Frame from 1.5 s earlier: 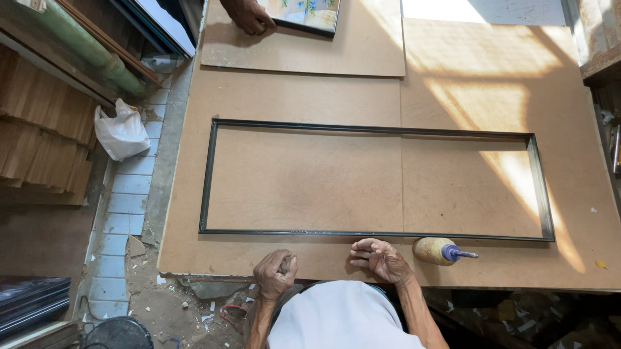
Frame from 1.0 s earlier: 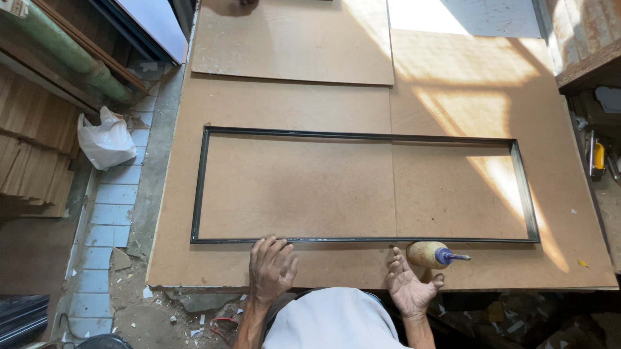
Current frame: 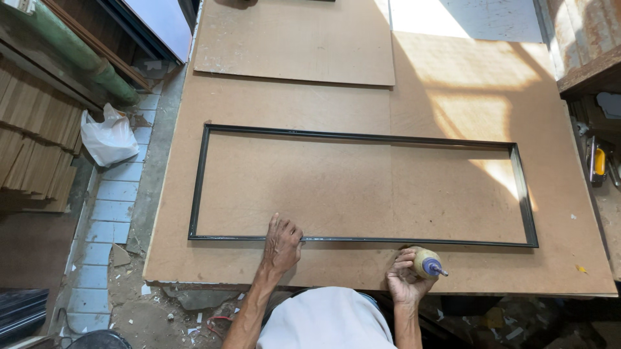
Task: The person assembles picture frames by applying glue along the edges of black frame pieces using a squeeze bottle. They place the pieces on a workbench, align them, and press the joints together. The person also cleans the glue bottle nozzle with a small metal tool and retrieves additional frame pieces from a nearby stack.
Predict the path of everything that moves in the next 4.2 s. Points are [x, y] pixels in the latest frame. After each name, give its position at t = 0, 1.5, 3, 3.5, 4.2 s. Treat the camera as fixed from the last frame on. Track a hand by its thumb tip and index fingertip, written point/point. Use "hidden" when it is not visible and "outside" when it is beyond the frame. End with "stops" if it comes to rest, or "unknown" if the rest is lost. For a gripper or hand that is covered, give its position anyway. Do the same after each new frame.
glue squeeze bottle with purple nozzle: [427, 264] [435, 270] [437, 274] [435, 272] [424, 270]
long black picture frame: [359, 187] [357, 198] [362, 208] [363, 209] [343, 150]
left hand: [298, 241]/[300, 235] outside/[322, 10] [315, 267]/[316, 242] [309, 255]/[313, 249] [294, 185]/[294, 186]
right hand: [438, 268]/[417, 247] [443, 274]/[415, 255] [442, 278]/[414, 259] stops

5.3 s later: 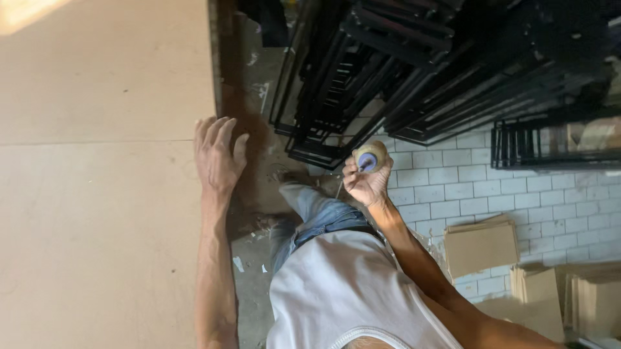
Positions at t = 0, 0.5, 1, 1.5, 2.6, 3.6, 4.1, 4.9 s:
glue squeeze bottle with purple nozzle: [370, 157] [453, 168] [481, 177] [493, 134] [280, 62] [91, 297] [132, 297] [2, 330]
long black picture frame: hidden hidden [356, 69] [335, 119] [133, 188] [118, 190] stops
left hand: [243, 135]/[233, 120] [386, 75]/[384, 78] [391, 53]/[389, 59] [367, 103]/[350, 99] [176, 337]/outside [182, 315]/outside [182, 314]/[195, 347] [185, 317]/outside
right hand: [391, 154]/[357, 152] [472, 177]/[442, 163] [498, 182]/[470, 168] [508, 143]/[477, 130] [301, 48]/[263, 66] [105, 296]/[84, 307] [144, 290]/[128, 297] [25, 327]/outside

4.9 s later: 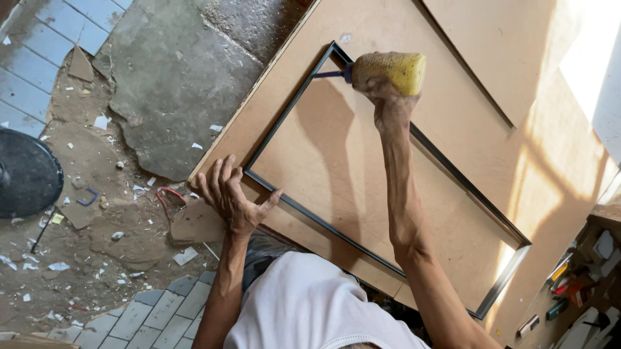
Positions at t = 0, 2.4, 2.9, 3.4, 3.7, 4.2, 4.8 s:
glue squeeze bottle with purple nozzle: [386, 74] [496, 297] [481, 318] [409, 243] [320, 166] [328, 187] [431, 236]
long black picture frame: [388, 182] [388, 182] [388, 182] [388, 182] [388, 182] [388, 182] [407, 216]
right hand: [375, 85]/[388, 59] [489, 286]/[513, 289] [469, 315]/[491, 313] [400, 257]/[410, 234] [315, 182]/[322, 153] [318, 195]/[323, 181] [444, 243]/[430, 223]

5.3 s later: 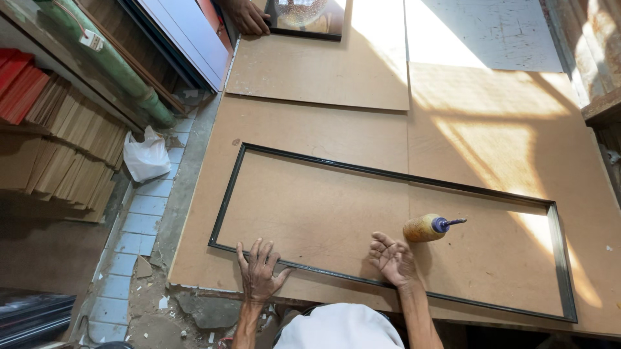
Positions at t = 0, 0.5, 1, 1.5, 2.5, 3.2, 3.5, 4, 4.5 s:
right hand: [399, 241]/[375, 233] [358, 223]/[354, 227] stops

